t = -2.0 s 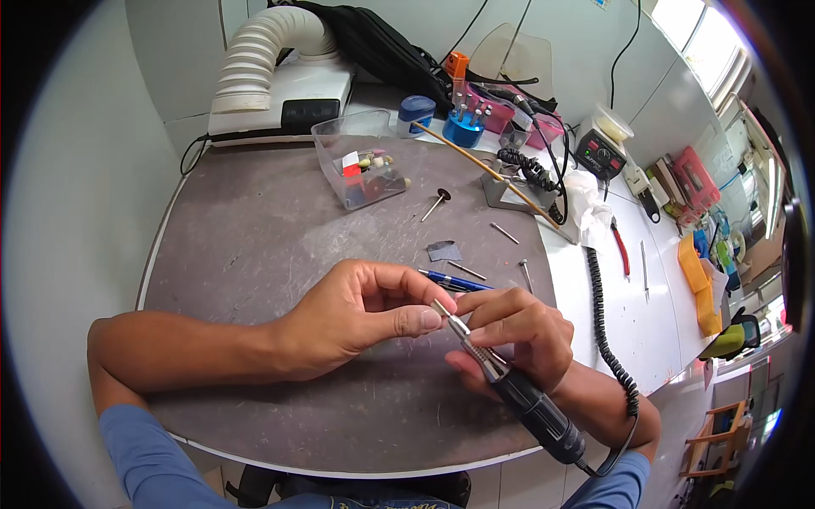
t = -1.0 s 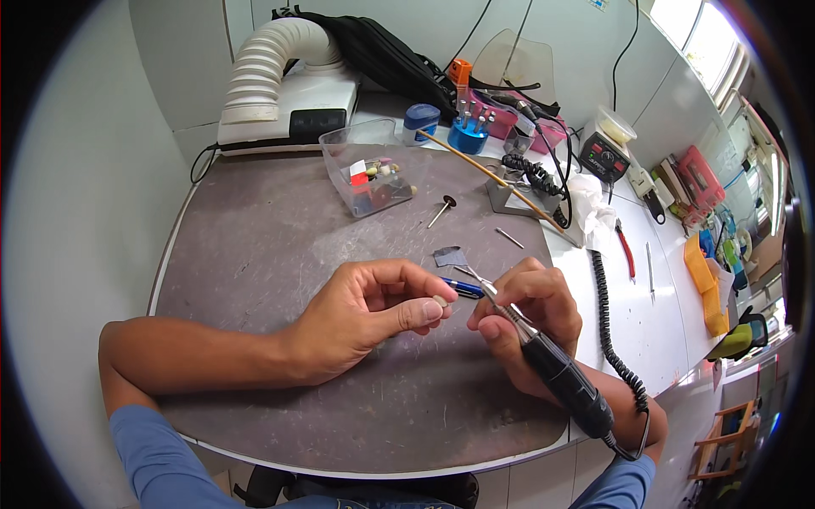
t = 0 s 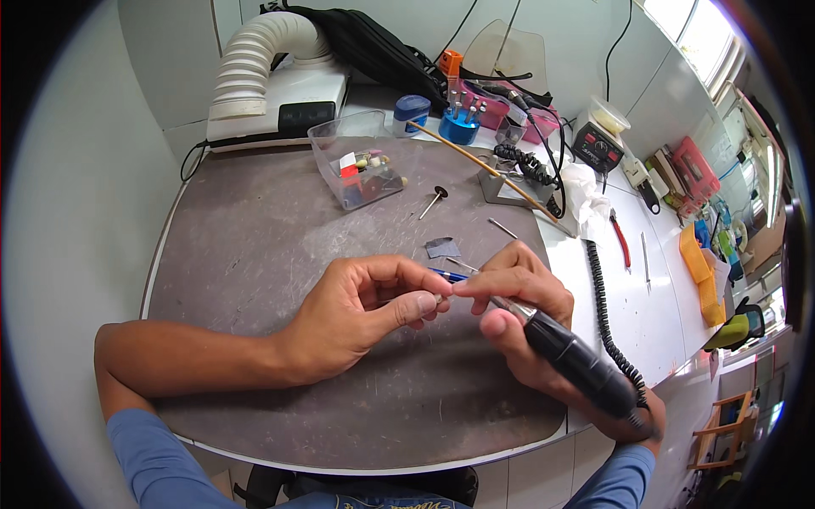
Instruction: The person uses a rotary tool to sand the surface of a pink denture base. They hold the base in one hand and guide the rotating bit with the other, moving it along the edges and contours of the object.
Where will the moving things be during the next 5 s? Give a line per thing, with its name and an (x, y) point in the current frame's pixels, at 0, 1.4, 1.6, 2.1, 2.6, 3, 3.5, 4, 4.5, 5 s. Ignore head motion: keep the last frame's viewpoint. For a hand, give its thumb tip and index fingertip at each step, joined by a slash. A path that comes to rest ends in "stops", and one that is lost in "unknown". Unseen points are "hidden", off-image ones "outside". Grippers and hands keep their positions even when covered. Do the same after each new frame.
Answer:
black and silver rotary tool: (555, 344) (561, 328) (550, 346) (538, 370) (533, 370) (531, 372) (538, 373) (535, 372) stops
right hand: (472, 317)/(471, 293) (483, 308)/(490, 293) (471, 314)/(484, 290) (457, 337)/(482, 309) stops

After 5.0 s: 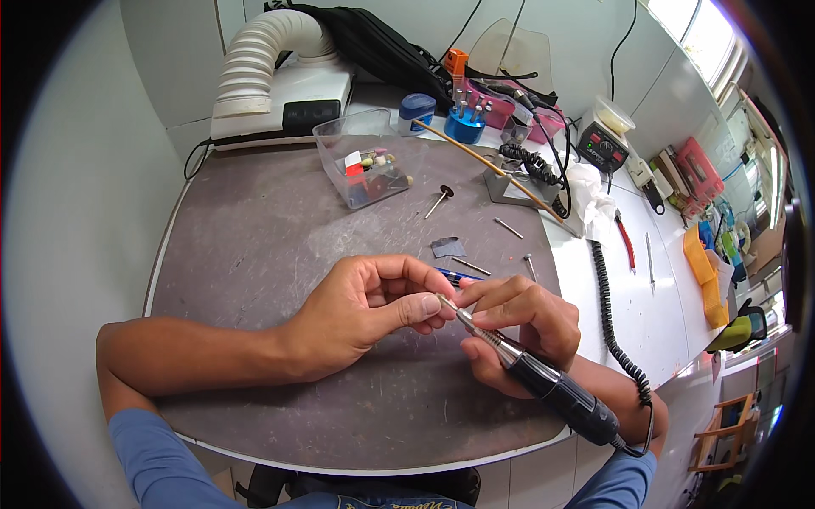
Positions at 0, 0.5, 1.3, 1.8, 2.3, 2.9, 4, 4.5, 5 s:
black and silver rotary tool: (536, 375) (535, 373) (533, 376) (530, 375) (535, 377) (502, 385) (533, 381) (530, 380) (526, 384)
small beige dental piece: (439, 299) (439, 297) (437, 291) (439, 294) (445, 292) (415, 304) (432, 298) (439, 303) (439, 307)
left hand: (440, 303)/(448, 295) (439, 306)/(445, 291) (436, 296)/(447, 289) (439, 298)/(451, 292) (442, 301)/(454, 297) (415, 295)/(417, 294) (426, 299)/(432, 291) (437, 310)/(447, 305) (441, 315)/(451, 309)
right hand: (462, 335)/(482, 315) (464, 335)/(482, 312) (462, 340)/(485, 313) (460, 340)/(482, 316) (461, 334)/(482, 313) (445, 343)/(464, 325) (460, 338)/(484, 320) (460, 344)/(481, 322) (457, 343)/(473, 323)

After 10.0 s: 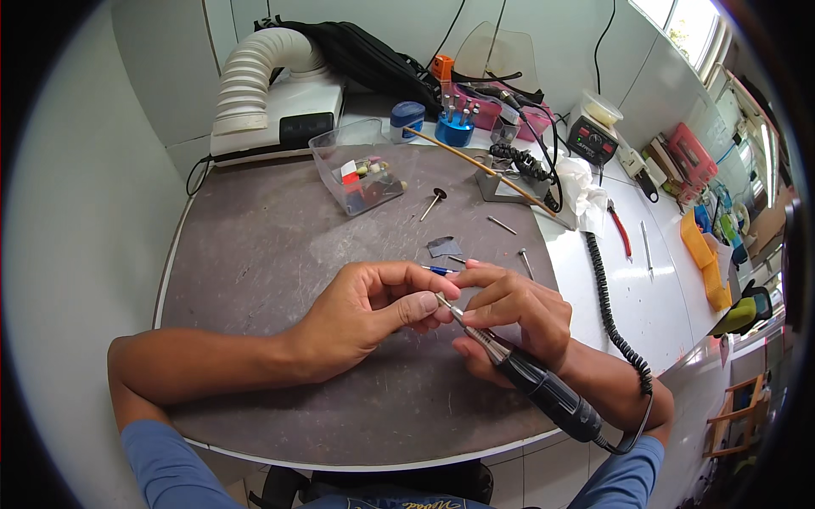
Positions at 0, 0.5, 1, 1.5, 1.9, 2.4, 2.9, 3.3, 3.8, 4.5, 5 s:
left hand: (436, 302)/(451, 295) (437, 300)/(451, 294) (436, 302)/(450, 295) (437, 301)/(450, 296) (438, 300)/(452, 295) (435, 301)/(449, 295) (435, 301)/(452, 295) (434, 298)/(446, 290) (437, 305)/(445, 294) (434, 300)/(440, 287) (426, 291)/(436, 278)

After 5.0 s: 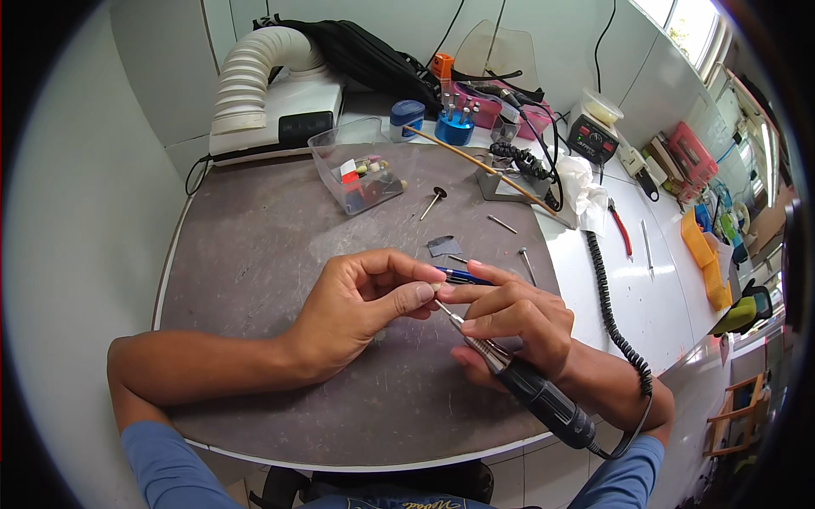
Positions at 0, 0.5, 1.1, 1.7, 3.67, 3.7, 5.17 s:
small beige dental piece: (436, 288) (435, 289) (442, 301) stops
left hand: (426, 290)/(436, 278) (433, 302)/(439, 281) (438, 311)/(449, 295) (439, 311)/(449, 295) (434, 314)/(444, 296) (434, 315)/(444, 297) (436, 321)/(445, 299)

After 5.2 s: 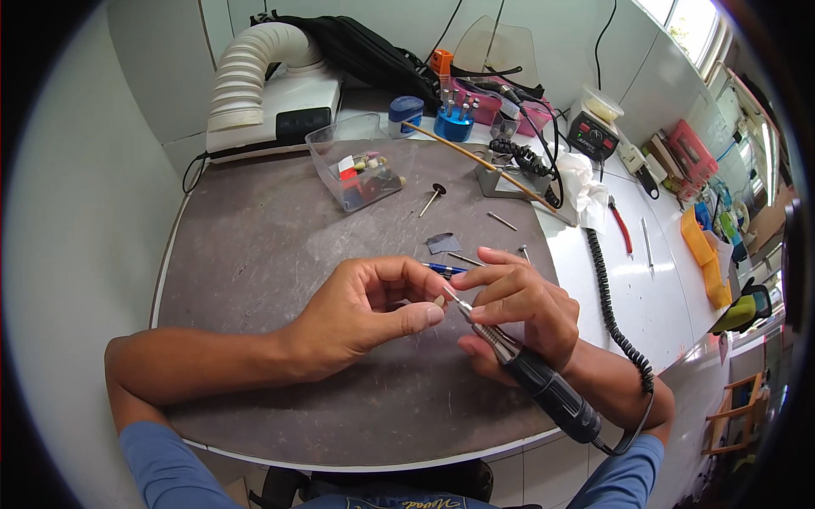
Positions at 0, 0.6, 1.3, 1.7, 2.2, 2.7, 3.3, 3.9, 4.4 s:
left hand: (436, 319)/(445, 296) (437, 318)/(445, 296) (437, 317)/(442, 296) (435, 313)/(439, 297) (432, 300)/(442, 287) (437, 305)/(449, 293) (437, 296)/(451, 295) (437, 306)/(447, 291) (434, 312)/(443, 295)

